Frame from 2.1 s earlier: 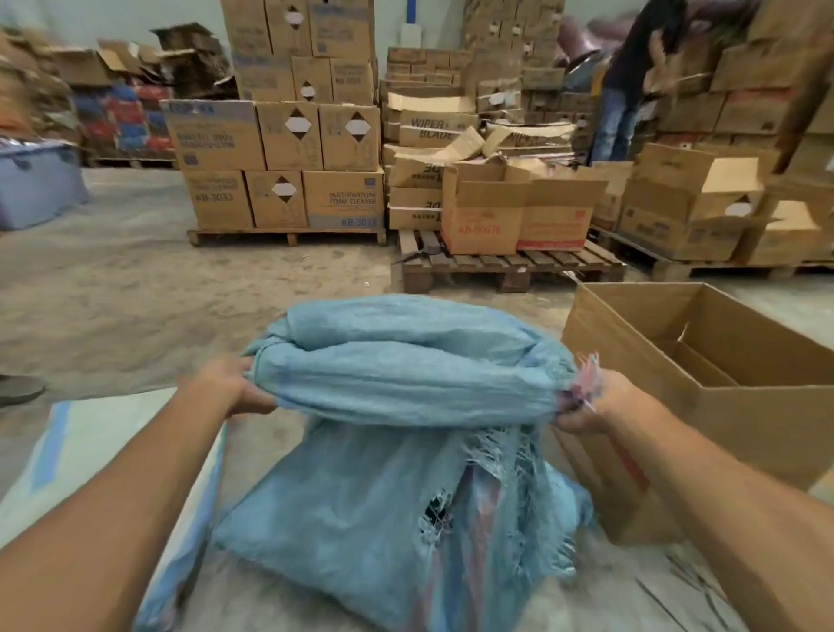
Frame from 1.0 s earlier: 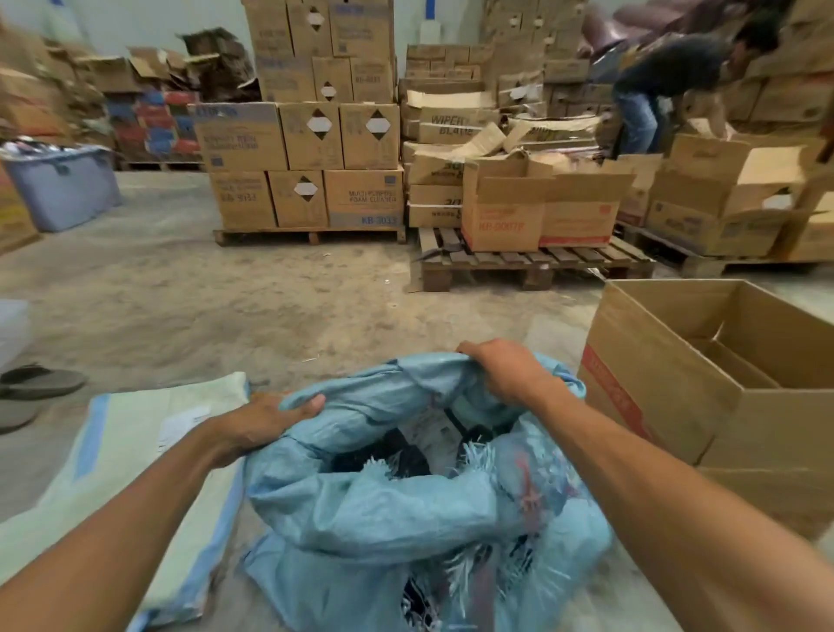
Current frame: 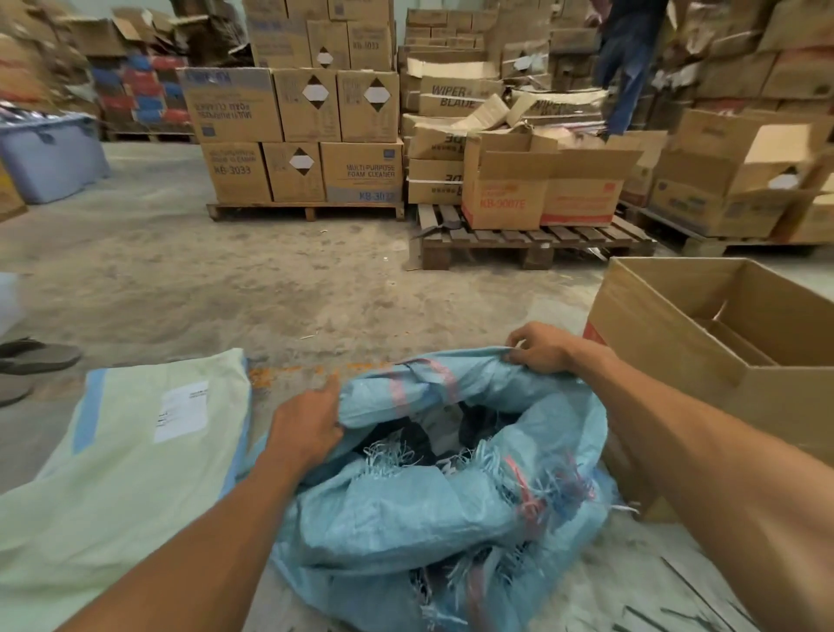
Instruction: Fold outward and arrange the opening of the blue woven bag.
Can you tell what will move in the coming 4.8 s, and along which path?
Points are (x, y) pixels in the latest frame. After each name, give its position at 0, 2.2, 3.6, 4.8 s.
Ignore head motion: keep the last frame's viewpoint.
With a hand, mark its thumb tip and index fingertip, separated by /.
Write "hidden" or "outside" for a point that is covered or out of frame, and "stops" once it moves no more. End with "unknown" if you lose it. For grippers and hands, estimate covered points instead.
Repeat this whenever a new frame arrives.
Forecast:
blue woven bag: (443, 489) (421, 416) (454, 460) (415, 424)
left hand: (333, 418)/(331, 390) (183, 294)/(231, 295) (379, 407)/(369, 421) (256, 369)/(281, 386)
right hand: (507, 357)/(505, 358) (625, 331)/(603, 327) (527, 379)/(566, 370) (585, 378)/(558, 392)

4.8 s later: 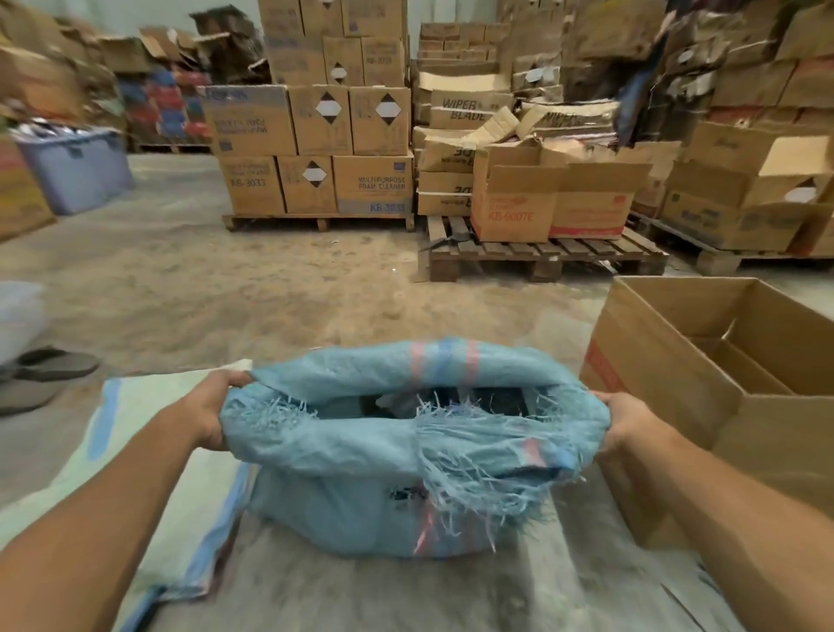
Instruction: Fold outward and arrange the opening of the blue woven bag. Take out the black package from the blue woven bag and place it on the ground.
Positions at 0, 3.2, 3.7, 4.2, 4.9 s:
blue woven bag: (410, 443) (417, 433) (416, 467) stops
left hand: (259, 387)/(282, 404) (277, 414)/(273, 425) (284, 446)/(276, 456) (309, 493)/(331, 496) (346, 412)/(333, 400)
right hand: (582, 400)/(554, 413) (600, 403)/(582, 412) (549, 473)/(542, 475) (517, 464)/(514, 474) (508, 393)/(514, 383)

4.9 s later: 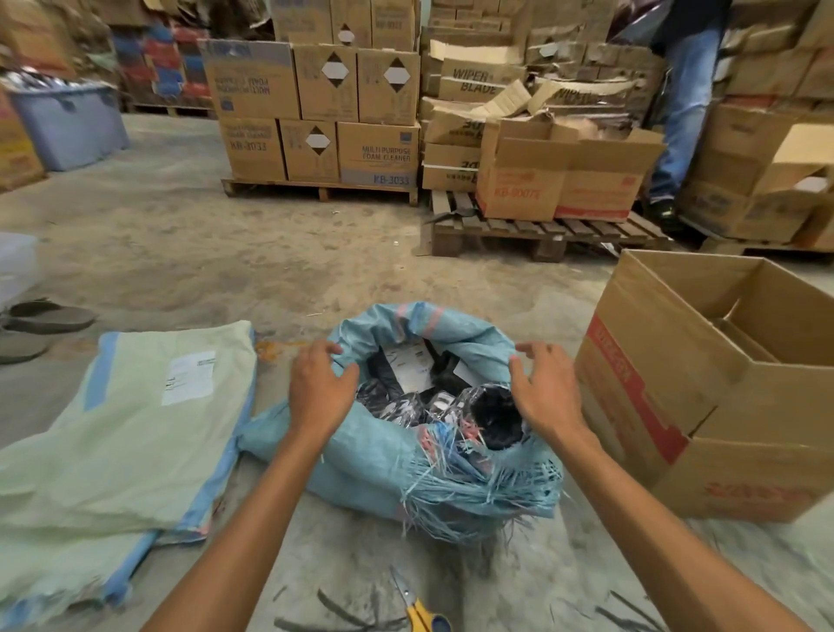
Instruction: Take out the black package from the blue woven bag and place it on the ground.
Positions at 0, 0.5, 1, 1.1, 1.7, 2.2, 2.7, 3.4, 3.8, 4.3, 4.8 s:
flat black package with white label: (371, 396) hidden hidden hidden (349, 369) (378, 306) (267, 258) outside outside outside outside
flat black taped package: (404, 412) (395, 406) (386, 412) (386, 412) (379, 412) (413, 348) (368, 248) (264, 574) (267, 591) (174, 613) (174, 613)
left hand: (350, 366)/(337, 353) (381, 417)/(363, 405) (373, 430)/(349, 394) (374, 433)/(355, 382) (353, 386)/(326, 351) (378, 312)/(341, 285) (147, 227)/(191, 228) outside outside (374, 366)/(377, 369) (398, 373)/(385, 395)
right hand: (513, 355)/(519, 346) (396, 385)/(408, 391) (382, 401)/(407, 402) (383, 402)/(408, 402) (376, 399)/(405, 395) (425, 311)/(453, 325) (434, 227)/(425, 237) (246, 582)/(256, 575) (248, 566)/(260, 555) (457, 326)/(444, 324) (439, 393)/(428, 391)

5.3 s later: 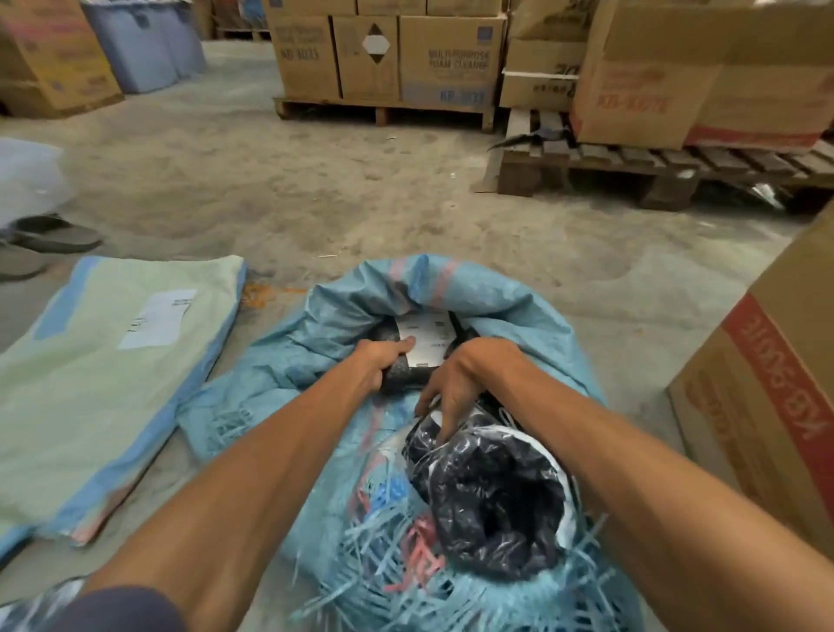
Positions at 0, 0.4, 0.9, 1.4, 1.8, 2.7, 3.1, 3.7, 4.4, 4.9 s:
flat black package with white label: (420, 347) (391, 368) (372, 373) (436, 360) (216, 279) outside outside outside stops
black taped package with orange sticker: (491, 359) (491, 359) (475, 371) (458, 128) outside outside outside outside stops
flat black package with barcode label: hidden hidden (420, 454) (420, 454) (420, 454) (420, 454) (420, 454) (420, 454) (407, 451) (343, 458)
flat black taped package: hidden hidden hidden hidden (469, 515) (469, 515) (469, 515) (469, 515) (472, 504) (450, 455)
left hand: (423, 336)/(381, 351) (397, 342)/(378, 341) (382, 376)/(382, 332) (401, 293)/(391, 311) outside/(72, 247) outside outside (380, 459)/(364, 463) (439, 460)/(387, 407) (404, 435)/(396, 360)
right hand: (432, 439)/(417, 410) (443, 449)/(467, 406) (430, 315)/(501, 314) (579, 36)/(486, 124) outside outside/(115, 580) outside (501, 506)/(468, 459) (489, 556)/(467, 487) (465, 458)/(437, 382)

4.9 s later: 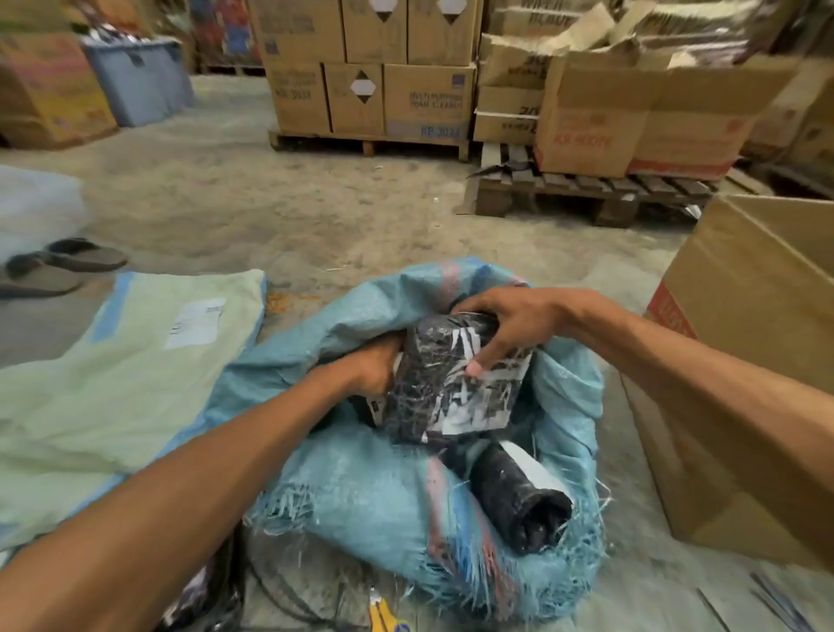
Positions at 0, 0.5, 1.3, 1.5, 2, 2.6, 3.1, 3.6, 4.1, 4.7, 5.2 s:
flat black package with barcode label: (379, 397) (387, 406) outside outside outside outside stops
flat black taped package: (459, 378) (457, 288) (67, 421) (48, 559) (87, 567) (117, 565) stops
black wrapped cylindrical package: (519, 496) (519, 496) (519, 496) (519, 496) (519, 496) (519, 496) (441, 442) (418, 428) (425, 411) (285, 476) outside
small lumpy black package: hidden hidden hidden hidden hidden hidden hidden hidden (351, 388) (8, 591) outside
left hand: (423, 379)/(411, 331) (396, 390)/(383, 330) outside outside outside (398, 453)/(393, 470) (334, 415)/(320, 396) (294, 429)/(292, 414) (372, 395)/(362, 366) (109, 561)/(26, 509) outside
right hand: (469, 375)/(447, 335) (488, 264)/(469, 281) (82, 372)/(111, 403) (20, 506)/(110, 514) (95, 513)/(167, 543) (439, 433)/(453, 399) (428, 464)/(450, 396) (405, 456)/(431, 397) (393, 427)/(439, 389) (209, 554)/(273, 447) outside

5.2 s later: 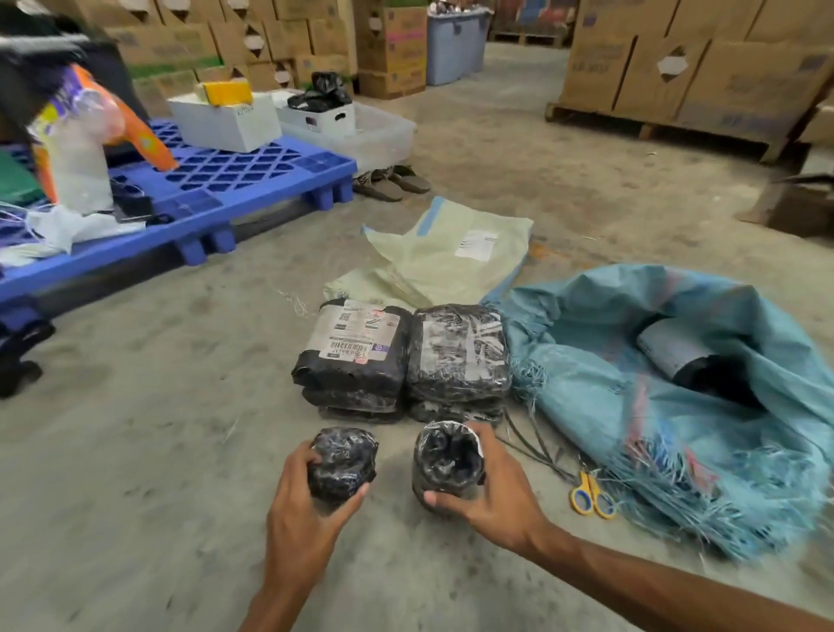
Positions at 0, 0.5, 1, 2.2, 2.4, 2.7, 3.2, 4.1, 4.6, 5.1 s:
black wrapped cylindrical package: (448, 463) (425, 464) stops
small lumpy black package: (341, 463) (353, 480) stops
black cylindrical package with white label: (676, 352) (676, 352) (676, 352) (695, 362) (721, 361) (724, 340) (652, 273) (308, 437) (268, 428) (293, 432)
small black wrapped package: (731, 382) (731, 382) (731, 382) (733, 362) (753, 357) (791, 347) (709, 313) (486, 482) (460, 491) (459, 496)
left hand: (369, 492)/(323, 450) (388, 461)/(355, 422) (665, 399)/(658, 383) (670, 358)/(713, 337) (699, 374)/(723, 340) (739, 365)/(730, 338) (690, 299)/(655, 261) (353, 460)/(292, 418) (310, 442)/(246, 416) (328, 475)/(268, 430)
right hand: (424, 498)/(453, 431) (445, 479)/(464, 422) (725, 416)/(706, 396) (744, 357)/(734, 329) (749, 381)/(757, 328) (766, 362)/(765, 337) (692, 332)/(692, 291) (490, 532)/(483, 444) (455, 534)/(465, 455) (454, 542)/(459, 432)

